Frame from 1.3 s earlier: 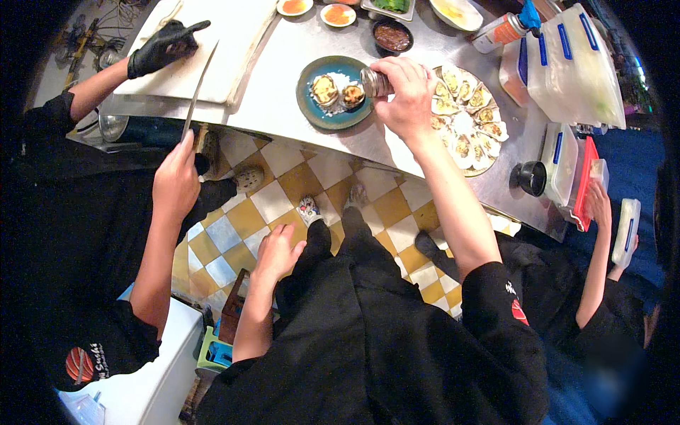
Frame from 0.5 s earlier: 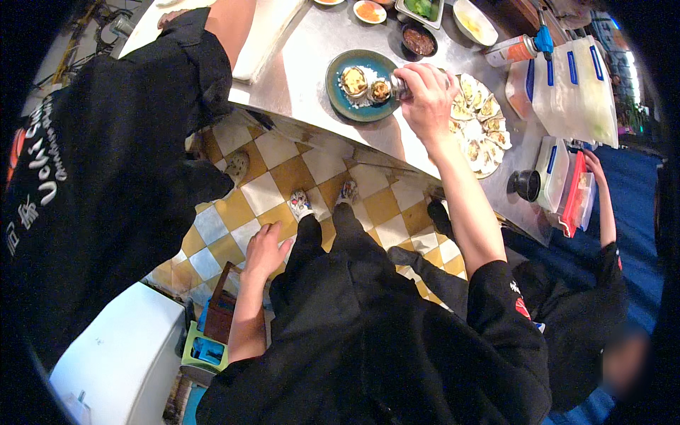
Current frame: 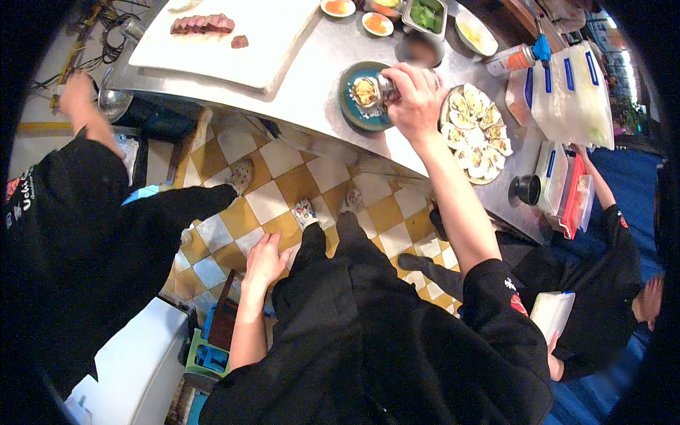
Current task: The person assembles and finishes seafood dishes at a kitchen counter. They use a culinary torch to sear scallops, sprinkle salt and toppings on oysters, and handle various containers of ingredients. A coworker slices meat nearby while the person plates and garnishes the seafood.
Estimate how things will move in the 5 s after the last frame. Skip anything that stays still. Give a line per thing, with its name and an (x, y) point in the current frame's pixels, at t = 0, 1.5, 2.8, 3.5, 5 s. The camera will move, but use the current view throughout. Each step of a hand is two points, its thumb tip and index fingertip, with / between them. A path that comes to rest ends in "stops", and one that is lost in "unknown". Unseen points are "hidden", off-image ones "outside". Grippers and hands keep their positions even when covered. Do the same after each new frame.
glass seasoning shaker: (387, 88) outside (134, 28) stops
clear plastic container of bonito flakes: hidden hidden hidden (273, 57) (347, 95)
translucent lid with blue clips: hidden hidden hidden (276, 93) (312, 89)
left hand: (288, 250)/(277, 232) outside unknown
right hand: (399, 92)/(386, 75) outside unknown

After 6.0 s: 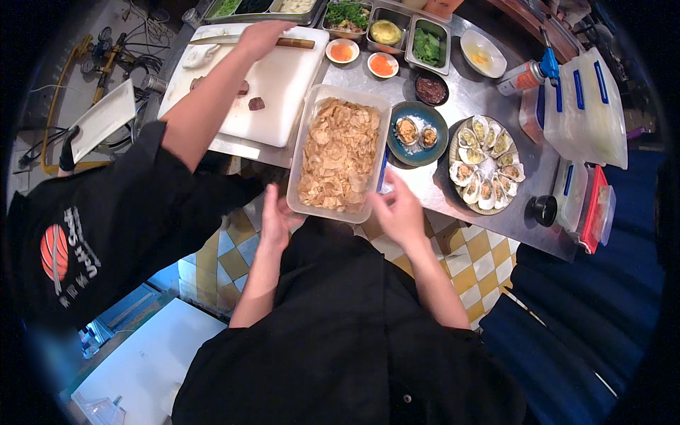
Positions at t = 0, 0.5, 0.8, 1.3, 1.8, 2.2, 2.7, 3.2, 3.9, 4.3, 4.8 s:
clear plastic container of bonito flakes: (339, 153) (336, 138) stops
pinch of bonito flakes: hidden hidden (355, 108) (347, 114) (383, 103) (429, 132) (426, 138) (427, 137) (428, 137) hidden hidden
left hand: (274, 186)/(284, 183) (300, 184)/(307, 177) (288, 214)/(282, 205) (340, 112)/(339, 108) (313, 119)/(312, 117) (402, 125)/(410, 115) (405, 118)/(404, 114) (401, 119)/(406, 111) (407, 121)/(411, 114) (402, 113)/(412, 105) (402, 122)/(414, 109)
right hand: (372, 194)/(387, 172) (353, 108)/(358, 108) (366, 111)/(369, 110) (347, 114)/(351, 118) (383, 95)/(385, 99) (430, 125)/(432, 127) (432, 126)/(430, 121) (433, 128)/(431, 121) (442, 109)/(442, 103) (434, 115)/(437, 115) (435, 120)/(438, 119)

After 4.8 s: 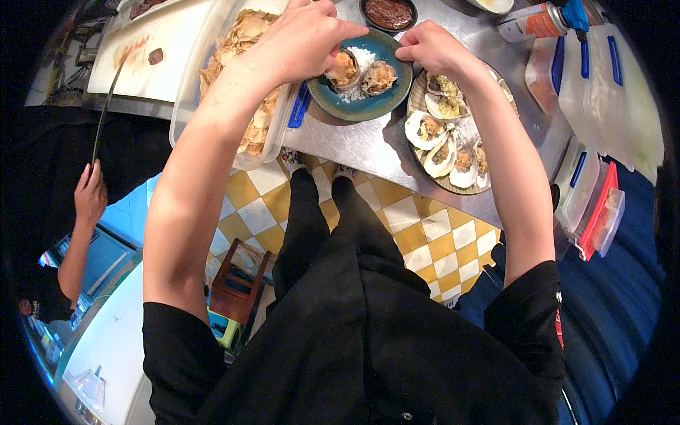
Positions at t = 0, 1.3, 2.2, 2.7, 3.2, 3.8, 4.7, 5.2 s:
teal plate with two scallops: (359, 74) outside hidden hidden hidden hidden hidden hidden
pinch of bonito flakes: hidden hidden hidden hidden hidden (273, 38) (523, 155) (535, 129)
left hand: (335, 51)/(356, 34) (265, 243)/(253, 191) (239, 151)/(235, 118) (224, 162)/(214, 127) (252, 209)/(236, 167) (223, 103)/(217, 83) (407, 140)/(409, 118) (437, 120)/(437, 101)
right hand: (398, 55)/(405, 55) outside unknown

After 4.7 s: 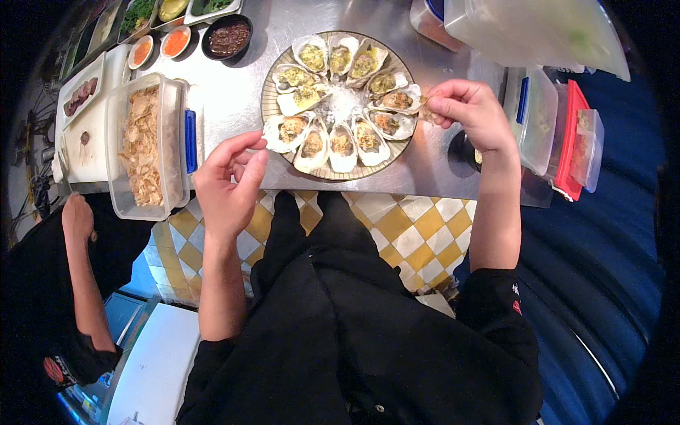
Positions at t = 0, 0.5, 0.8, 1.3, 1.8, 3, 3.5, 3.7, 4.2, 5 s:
pinch of bonito flakes: (427, 109) (429, 74) (399, 97) (402, 98) (416, 99) (402, 130) hidden hidden hidden hidden
left hand: (262, 154)/(258, 132) (273, 125)/(269, 106) (371, 97)/(376, 76) (393, 96)/(402, 70) (386, 93)/(393, 85) (246, 211)/(242, 189) (247, 230)/(240, 209) (246, 234)/(239, 212) (239, 247)/(236, 230) (158, 205)/(151, 195)
right hand: (432, 101)/(430, 101) (434, 67)/(428, 65) (408, 91)/(404, 87) (413, 96)/(411, 90) (426, 98)/(424, 91) (416, 130)/(418, 123) (390, 139)/(389, 130) (410, 133)/(407, 122) (203, 137)/(196, 124) (148, 111)/(153, 104)

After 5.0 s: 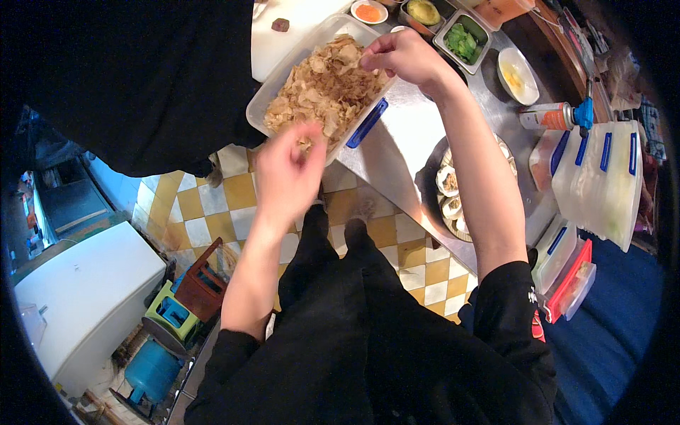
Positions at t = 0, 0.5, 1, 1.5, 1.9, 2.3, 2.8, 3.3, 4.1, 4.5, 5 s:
round platter of oysters: (473, 186) (473, 186) (473, 186) (473, 186) (473, 186) (473, 186) (473, 186) (473, 186) (460, 179) (457, 178) (499, 162)
left hand: (319, 149)/(314, 134) (466, 180)/(463, 175) (443, 206)/(455, 198) (423, 209)/(444, 182) (342, 210)/(342, 181) (301, 147)/(296, 123) (374, 185)/(384, 160) (404, 183)/(411, 166) (415, 142)/(416, 133) (420, 143)/(425, 142) (407, 116)/(411, 104)
right hand: (363, 67)/(364, 65) (474, 179)/(473, 178) (474, 210)/(470, 203) (480, 194)/(482, 192) (348, 89)/(350, 85) (367, 70)/(371, 71) (461, 198)/(461, 198) (457, 184)/(456, 179) (479, 236)/(481, 225) (469, 225)/(480, 207) (522, 232)/(534, 203)

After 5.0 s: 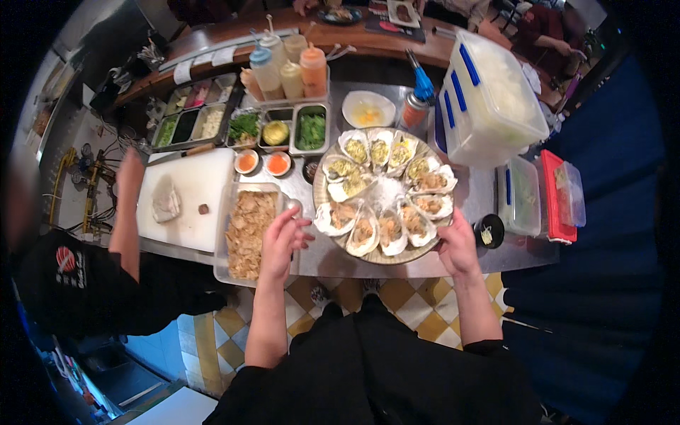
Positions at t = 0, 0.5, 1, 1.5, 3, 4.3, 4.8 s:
clear plastic container of bonito flakes: (249, 234) (249, 234) (249, 234) (249, 234) (246, 242) (272, 244) (272, 244)
round platter of oysters: (384, 195) (343, 4) outside outside hidden hidden hidden
white bowl with yellow sauce: (369, 110) (369, 110) (369, 110) (369, 110) (369, 110) (367, 129) (394, 207)
left hand: (296, 223)/(300, 210) (268, 319)/(270, 306) (232, 287)/(232, 281) (228, 282)/(232, 273) (226, 274)/(229, 260) (242, 275)/(240, 269) (243, 269)/(241, 263)
right hand: (437, 226)/(435, 196) (391, 29)/(383, 19) (352, 11)/(355, 4) outside (290, 229)/(294, 232) (375, 149)/(370, 146) (397, 229)/(398, 224)

